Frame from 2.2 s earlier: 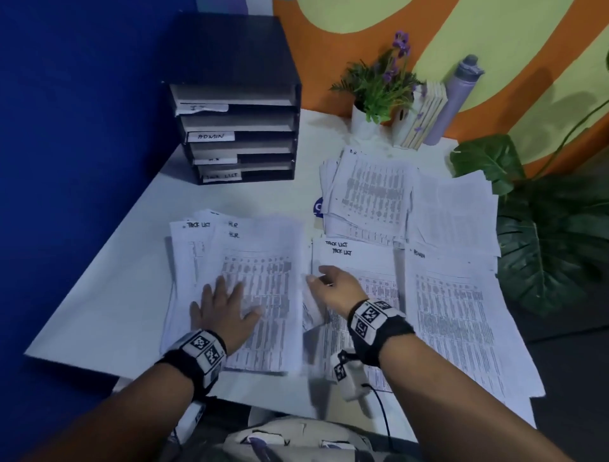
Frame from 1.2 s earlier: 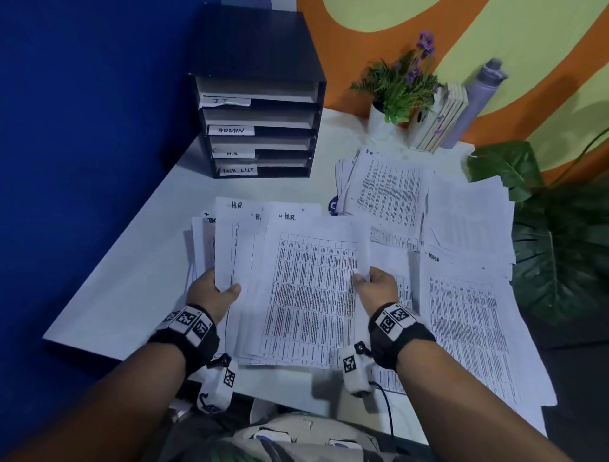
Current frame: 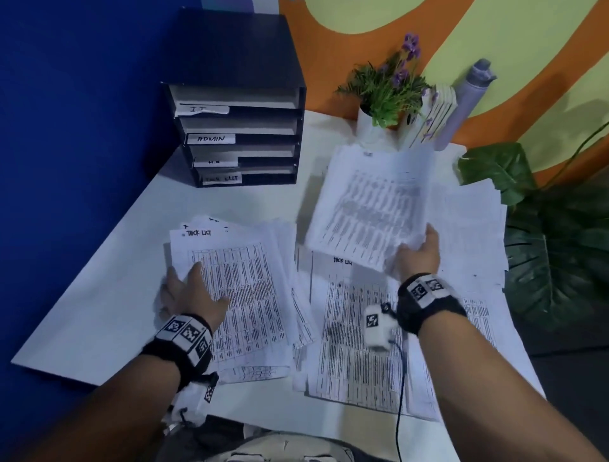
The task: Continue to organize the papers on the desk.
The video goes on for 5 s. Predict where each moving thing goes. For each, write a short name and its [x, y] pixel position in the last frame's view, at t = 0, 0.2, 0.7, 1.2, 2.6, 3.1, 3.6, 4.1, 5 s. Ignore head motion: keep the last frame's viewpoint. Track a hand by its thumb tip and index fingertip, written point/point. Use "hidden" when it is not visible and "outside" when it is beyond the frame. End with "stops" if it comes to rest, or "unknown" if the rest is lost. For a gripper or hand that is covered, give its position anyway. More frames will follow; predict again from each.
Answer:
printed sheets marked H.R.: [371, 205] [397, 195] [384, 205] stops
printed sheets marked Task List: [233, 293] [233, 293] [235, 296] [255, 301] [277, 303] [268, 302] [267, 297] [269, 299] [344, 316]
left hand: [226, 297]/[198, 264] [226, 309]/[197, 273] [207, 297]/[173, 270] [202, 297]/[206, 298] [198, 302]/[183, 279] [209, 289]/[210, 295] [217, 297]/[205, 299] [220, 296]/[211, 298] [169, 282]/[165, 263]
right hand: [408, 251]/[426, 223] [425, 227]/[442, 208] [370, 228]/[365, 214] [286, 291]/[295, 297] [330, 295]/[335, 286] [321, 285]/[321, 295] [317, 292]/[321, 283] [317, 301]/[319, 292] [371, 310]/[391, 264]

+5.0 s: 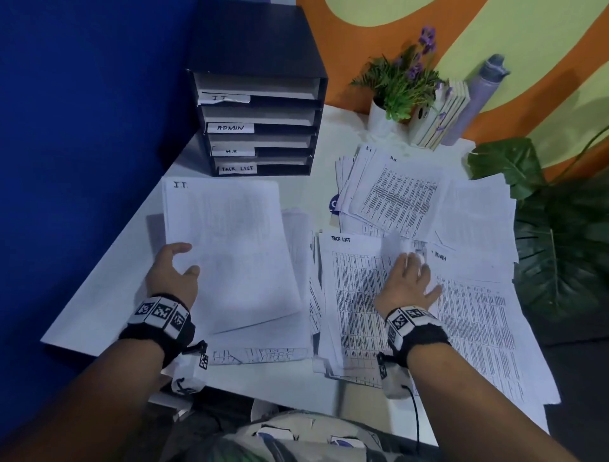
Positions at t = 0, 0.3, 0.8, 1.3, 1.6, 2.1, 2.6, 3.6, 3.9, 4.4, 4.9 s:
printed sheets marked Task List: [364, 300] [397, 279] stops
faintly printed sheets marked I.T.: [231, 255] [245, 240] [282, 274] [291, 284] [296, 288] [297, 290] [294, 289] [295, 297] [305, 295] [303, 297] [298, 289]
left hand: [193, 266]/[189, 247] [208, 256]/[195, 235] [233, 276]/[213, 250] [236, 278]/[242, 267] [233, 292]/[209, 267] [225, 281]/[217, 272] [226, 275]/[225, 279] [240, 274]/[242, 265] [237, 275]/[227, 264] [233, 295]/[208, 266] [235, 276]/[241, 262]
right hand: [387, 297]/[407, 253] [338, 248]/[354, 215] [328, 271]/[328, 274] [341, 281]/[341, 278] [356, 290]/[348, 282] [343, 275]/[353, 276] [343, 287]/[344, 281] [342, 284]/[344, 265] [359, 283]/[359, 276] [341, 286]/[350, 277] [346, 281]/[346, 275]

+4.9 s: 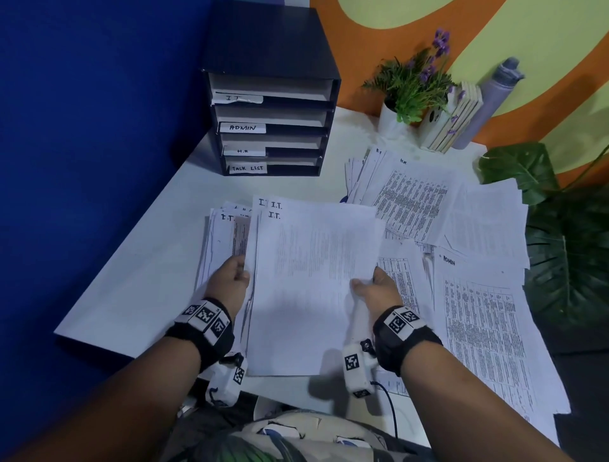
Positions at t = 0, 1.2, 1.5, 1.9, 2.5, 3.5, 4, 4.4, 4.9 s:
faintly printed sheets marked I.T.: [306, 289] [305, 277] [313, 274] [314, 254] [326, 264] [344, 247] [318, 227] [317, 218] [323, 223]
printed sheets marked H.R.: hidden hidden hidden hidden [239, 209] [248, 238] [252, 252] stops
left hand: [244, 274]/[251, 260] [217, 238]/[218, 242] [201, 218]/[195, 226] [246, 236]/[239, 231] [229, 220]/[235, 226] [240, 248]/[235, 247] [271, 224]/[268, 211] [278, 243]/[274, 233] [292, 235]/[287, 234]
right hand: [354, 283]/[354, 276] [348, 266]/[351, 256] [354, 264]/[360, 253] [358, 252]/[371, 251] [362, 254]/[384, 262] [387, 253]/[399, 263] [373, 229]/[403, 193] [361, 265]/[373, 241] [427, 244]/[419, 237]

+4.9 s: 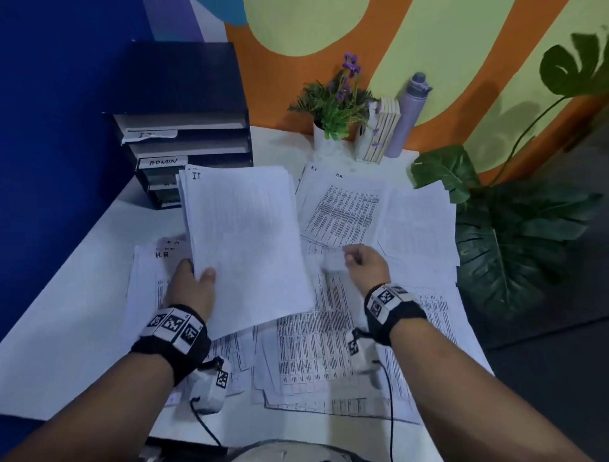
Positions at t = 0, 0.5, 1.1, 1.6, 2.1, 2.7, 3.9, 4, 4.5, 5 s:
printed sheets marked H.R.: [343, 211] [343, 208] [316, 209] stops
faintly printed sheets marked I.T.: [245, 248] [241, 252] [269, 229] [409, 222] [413, 227] stops
printed sheets marked H.R.: [157, 286] [157, 286] [157, 286] [157, 286] [157, 286] [211, 320] [241, 310] [237, 309] [231, 307] [248, 302]
left hand: [208, 264]/[204, 264] [207, 269]/[201, 264] [241, 245]/[233, 238] [276, 268]/[269, 250] [226, 292]/[205, 269] [205, 344]/[186, 312] [161, 325]/[162, 294] [173, 326]/[165, 297] [183, 312]/[161, 321] [178, 323]/[173, 308]
right hand: [349, 256]/[342, 250] [363, 242]/[373, 220] [324, 227]/[322, 218] [445, 236]/[443, 227] [393, 252]/[391, 255] [237, 315]/[252, 309] [283, 308]/[287, 305] [282, 309]/[282, 309] [271, 299]/[280, 300] [290, 305]/[296, 303]

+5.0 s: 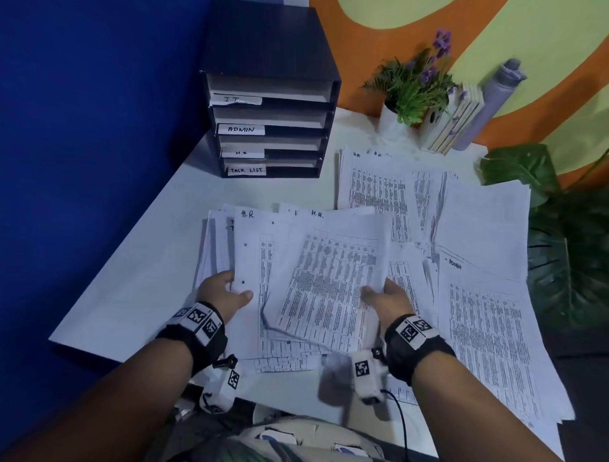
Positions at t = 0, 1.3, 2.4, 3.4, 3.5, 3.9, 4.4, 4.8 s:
printed sheets marked H.R.: [322, 281] [375, 227] [396, 202] stops
printed sheets marked Task List: [224, 248] [281, 274] [297, 304] [312, 330] [313, 331] [314, 334] [307, 320] [313, 318]
left hand: [252, 291]/[246, 277] [245, 277]/[234, 250] [247, 280]/[236, 272] [244, 295]/[223, 269] [239, 300]/[209, 263] [216, 279]/[216, 267] [240, 271]/[236, 272] [237, 274]/[229, 271]
right hand: [360, 289]/[364, 287] [413, 244]/[419, 224] [341, 278]/[352, 275] [358, 292]/[359, 282] [357, 295]/[359, 284] [352, 298]/[353, 285] [349, 289]/[352, 275] [356, 288]/[356, 280]

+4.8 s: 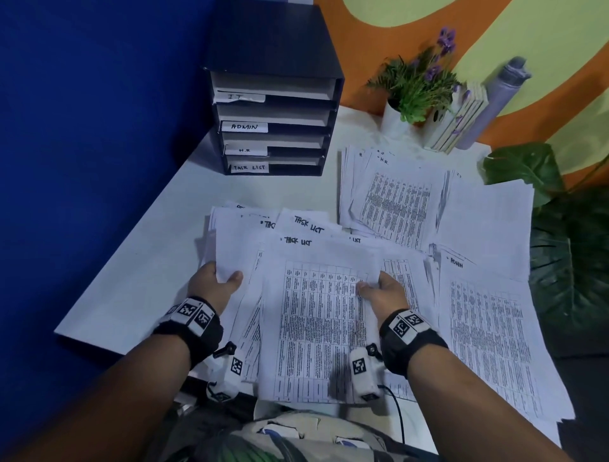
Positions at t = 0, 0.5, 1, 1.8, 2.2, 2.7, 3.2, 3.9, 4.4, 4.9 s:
printed sheets marked Task List: [314, 314] [319, 309] [316, 314] [311, 239] [320, 227] [482, 285] [544, 279] [407, 292] stops
printed sheets marked Admin: hidden [223, 239] [232, 238] [260, 258] [273, 267] [273, 267] [273, 267] [273, 267] [293, 303] [301, 293]
left hand: [240, 270]/[231, 267] [235, 266]/[228, 262] [240, 262]/[234, 258] [252, 204]/[244, 209] [261, 232]/[253, 217] [289, 265]/[276, 240] [288, 288]/[262, 261] [284, 292]/[254, 265] [294, 330]/[279, 292] [248, 279]/[238, 268]
right hand: [357, 286]/[357, 278] [367, 279]/[378, 262] [357, 284]/[361, 270] [357, 229]/[377, 214] [358, 242]/[372, 223] [505, 290]/[507, 291] [549, 301]/[550, 298] [418, 311]/[422, 266] [322, 287]/[333, 279] [342, 290]/[356, 276]

